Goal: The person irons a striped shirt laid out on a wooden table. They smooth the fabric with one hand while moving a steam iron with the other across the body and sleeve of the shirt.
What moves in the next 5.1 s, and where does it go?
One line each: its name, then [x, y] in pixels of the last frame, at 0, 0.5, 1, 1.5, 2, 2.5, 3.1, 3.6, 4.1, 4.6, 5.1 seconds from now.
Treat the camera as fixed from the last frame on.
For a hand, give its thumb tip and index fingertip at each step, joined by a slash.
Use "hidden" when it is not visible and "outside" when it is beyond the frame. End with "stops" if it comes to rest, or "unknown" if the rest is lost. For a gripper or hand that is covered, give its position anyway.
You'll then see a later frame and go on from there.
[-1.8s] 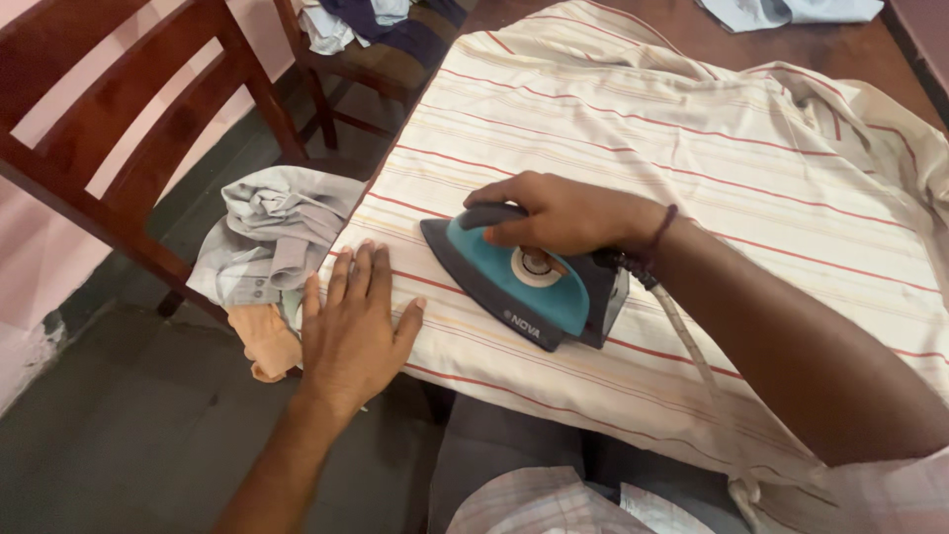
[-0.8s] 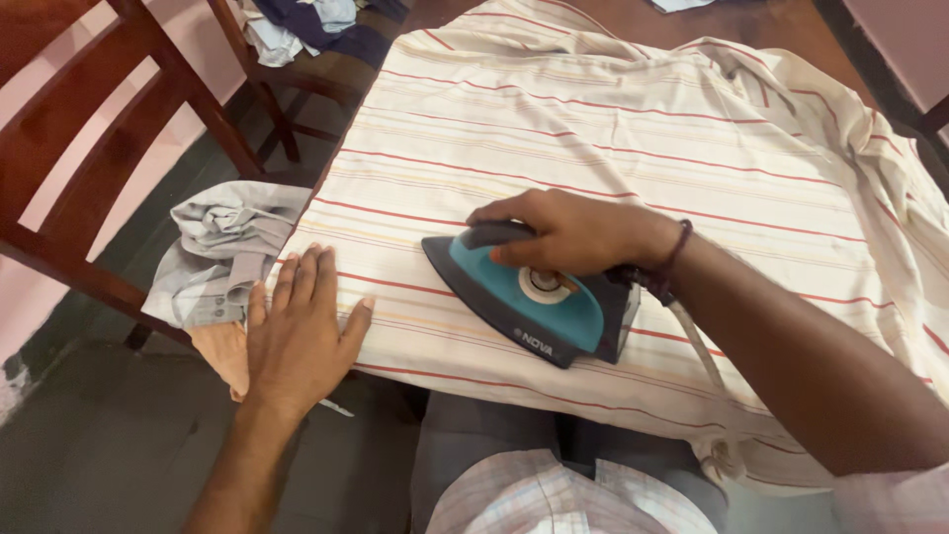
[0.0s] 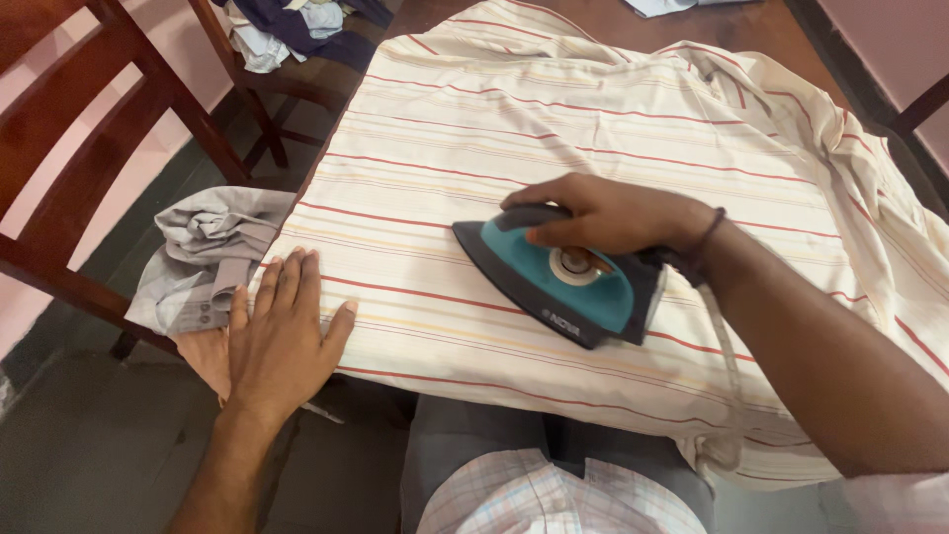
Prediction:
teal and black steam iron: [568, 277] [603, 271] [618, 285] [678, 288] [697, 325] [686, 303] [742, 324] [642, 306] [615, 295] [624, 289] [607, 318]
left hand: [349, 308]/[307, 254] [353, 304]/[314, 255] [413, 273]/[382, 223] [408, 275]/[378, 222] [399, 277]/[367, 224] [370, 264]/[340, 212] [375, 266]/[349, 216] [394, 280]/[376, 225] [362, 280]/[342, 227] stops
right hand: [529, 238]/[507, 207] [569, 229]/[550, 201] [578, 247]/[558, 213] [646, 242]/[627, 208] [660, 292]/[627, 249] [646, 263]/[617, 225] [709, 286]/[681, 241] [619, 280]/[571, 238] [593, 257]/[576, 225] [593, 247]/[631, 233] [587, 302]/[594, 279]

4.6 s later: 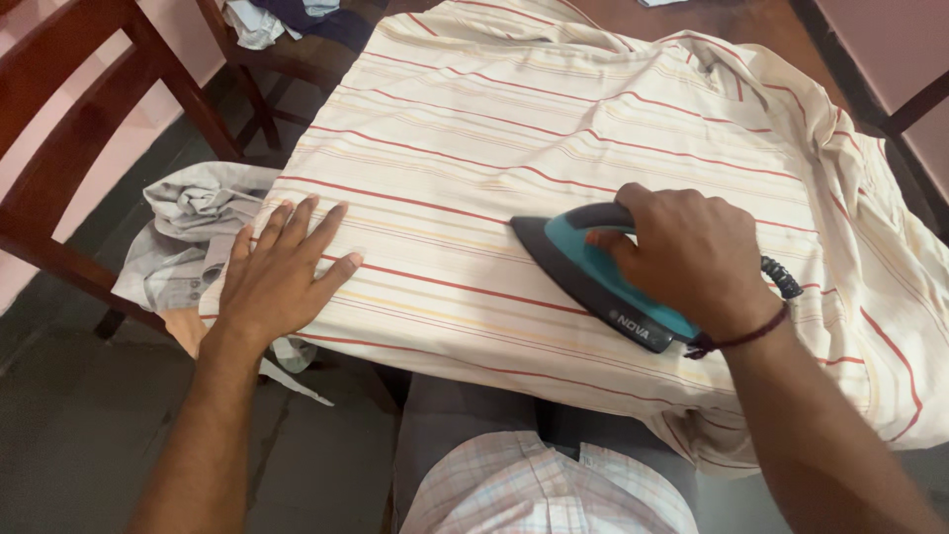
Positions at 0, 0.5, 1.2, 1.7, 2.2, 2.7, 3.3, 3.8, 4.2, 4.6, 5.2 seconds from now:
teal and black steam iron: [618, 277] [601, 305] [589, 285] [480, 283] [498, 255] [499, 234] [450, 225] [424, 235] [404, 239] [388, 206] [354, 230]
left hand: [356, 261]/[337, 207] [356, 262]/[336, 209] [350, 257]/[319, 210] [342, 261]/[315, 218] [340, 262]/[311, 216] [339, 263]/[301, 219] [333, 263]/[297, 220] [318, 268]/[297, 223] [357, 329]/[365, 291] [369, 339]/[372, 299] [366, 341]/[369, 297]
right hand: [589, 234]/[627, 222] [581, 288]/[589, 266] [556, 251]/[578, 229] [448, 260]/[466, 234] [466, 227]/[482, 207] [466, 198]/[503, 187] [414, 189]/[450, 180] [381, 201]/[417, 184] [365, 219]/[394, 193] [344, 176]/[379, 158] [317, 220]/[343, 189]

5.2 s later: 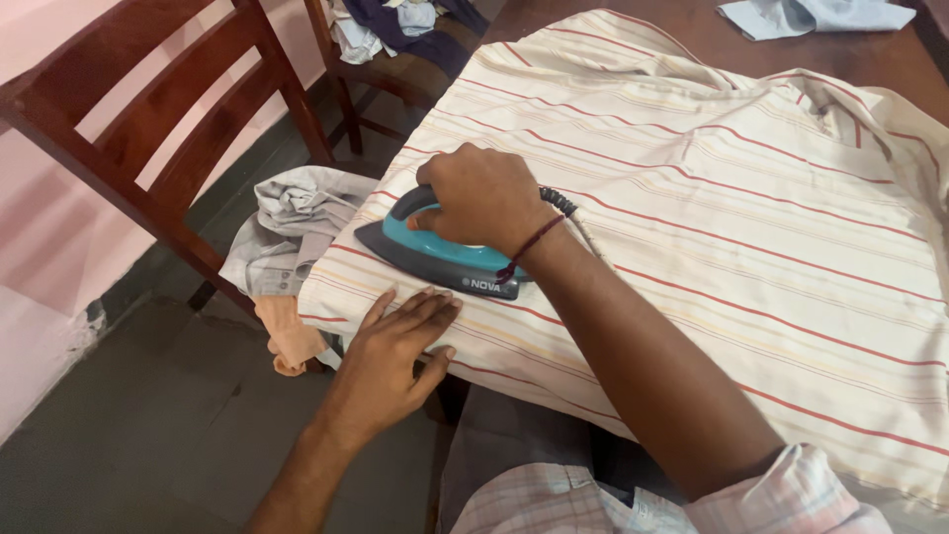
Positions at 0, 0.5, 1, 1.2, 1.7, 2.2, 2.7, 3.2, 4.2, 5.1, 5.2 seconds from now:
teal and black steam iron: [446, 242] [475, 231] [511, 221] [510, 229] [540, 277] [568, 286] [607, 273] [662, 308] [697, 335] [783, 341] [780, 341]
left hand: [448, 350]/[454, 307] [453, 354]/[454, 312] [432, 304]/[433, 279] [413, 225]/[418, 189] [411, 228]/[410, 190] [420, 230]/[407, 187] [416, 228]/[403, 187] [415, 227]/[403, 185] [521, 257]/[530, 217] stops
right hand: [415, 230]/[440, 202] [443, 217]/[461, 190] [477, 196]/[506, 175] [477, 205]/[502, 182] [509, 259]/[535, 236] [527, 255]/[560, 243] [575, 233]/[608, 221] [633, 269]/[663, 253] [666, 298]/[693, 282] [761, 294]/[794, 276] [757, 295]/[790, 278]

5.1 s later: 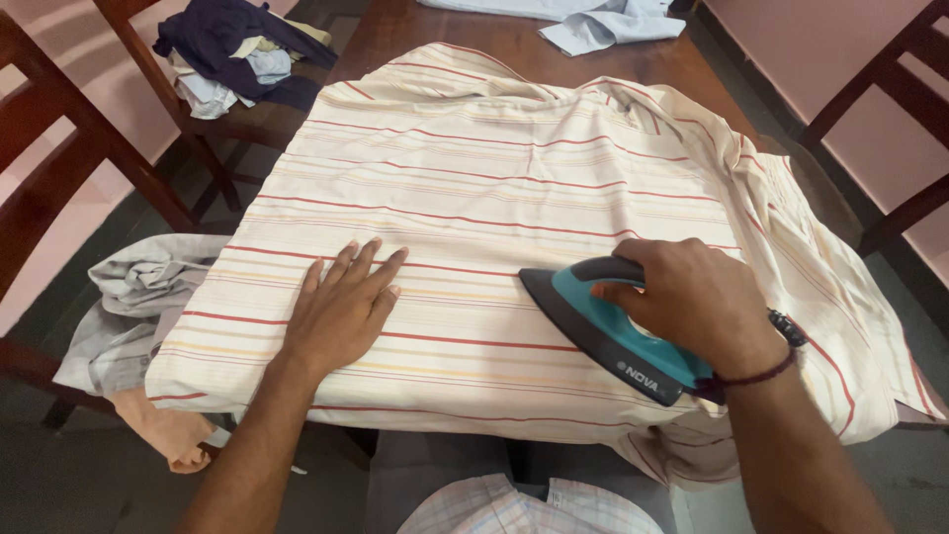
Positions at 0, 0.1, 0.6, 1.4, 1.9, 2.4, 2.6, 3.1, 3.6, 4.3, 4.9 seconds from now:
teal and black steam iron: [623, 328] [620, 328] [625, 327] [619, 328] [616, 309] [608, 262] [610, 252] [602, 275] [529, 332] [613, 321] [632, 313]
cream shirt with red stripes: [507, 225] [507, 225] [507, 225] [507, 225] [512, 224] [511, 207] [509, 209] [508, 229] stops
right hand: [596, 291]/[621, 270] [594, 292]/[619, 272] [598, 291]/[622, 269] [593, 296]/[616, 272] [595, 279]/[609, 255] [592, 233]/[603, 215] [591, 227]/[604, 211] [584, 251]/[595, 231] [504, 316]/[517, 289] [594, 292]/[607, 266] [610, 280]/[634, 258]

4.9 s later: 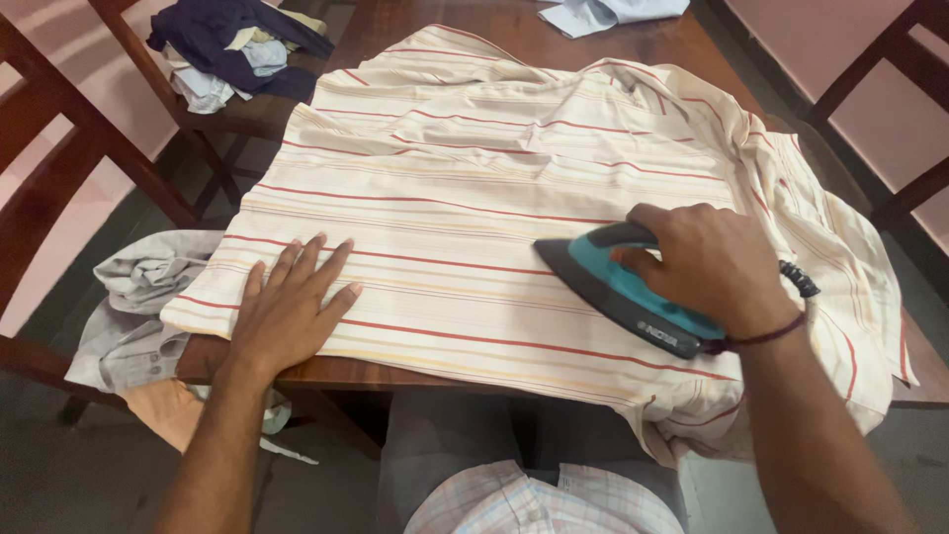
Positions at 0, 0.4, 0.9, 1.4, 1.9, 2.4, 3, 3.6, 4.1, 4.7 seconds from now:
teal and black steam iron: [639, 289] [653, 300] [662, 302] [659, 281] [666, 307] [659, 291] [735, 288] [500, 183] [357, 252] [362, 274]
left hand: [357, 291]/[345, 243] [357, 291]/[344, 243] [357, 291]/[345, 245] [357, 293]/[346, 244] [356, 292]/[345, 244] [357, 293]/[346, 243] [356, 293]/[342, 245] [317, 285]/[304, 247] [253, 299]/[256, 264] [267, 284]/[270, 239]
right hand: [616, 256]/[640, 233] [633, 272]/[648, 243] [635, 278]/[654, 251] [640, 246]/[661, 224] [646, 289]/[663, 248] [640, 258]/[660, 235] [728, 258]/[736, 220] [468, 145]/[486, 99] [318, 229]/[342, 202] [319, 258]/[344, 233]

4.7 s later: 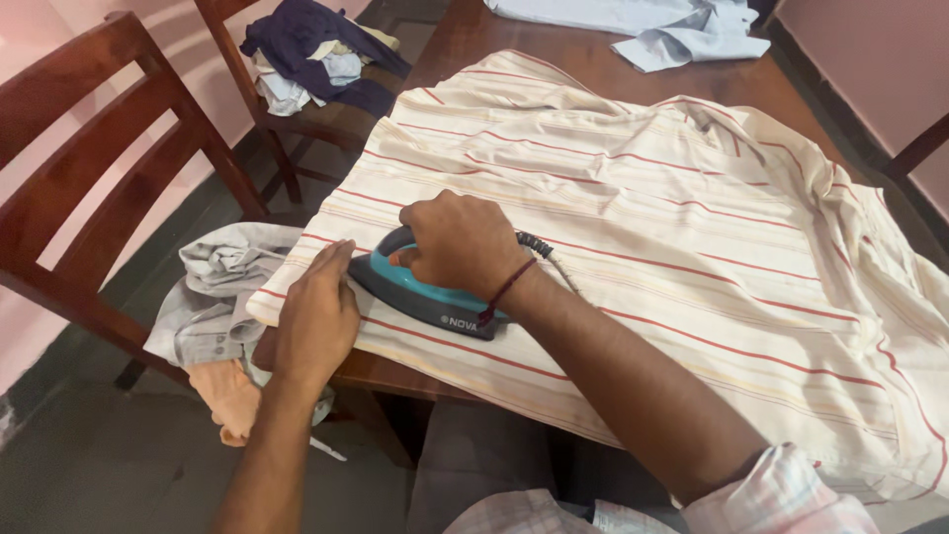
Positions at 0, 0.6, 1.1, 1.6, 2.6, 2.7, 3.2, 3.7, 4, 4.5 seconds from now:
teal and black steam iron: [432, 283] [473, 279] [526, 290] [544, 281] [560, 291] [558, 302] [592, 297] [625, 301] [627, 321] [644, 300]
left hand: [340, 282]/[347, 240] [354, 293]/[354, 250] [371, 281]/[350, 245] stops
right hand: [395, 263]/[419, 242] [437, 253]/[463, 235] [503, 281]/[510, 256] [516, 259]/[539, 244] [534, 268]/[553, 249] [541, 287]/[550, 266] [566, 265]/[590, 252] [600, 265]/[628, 254] [608, 298]/[619, 272] [623, 269]/[645, 252]

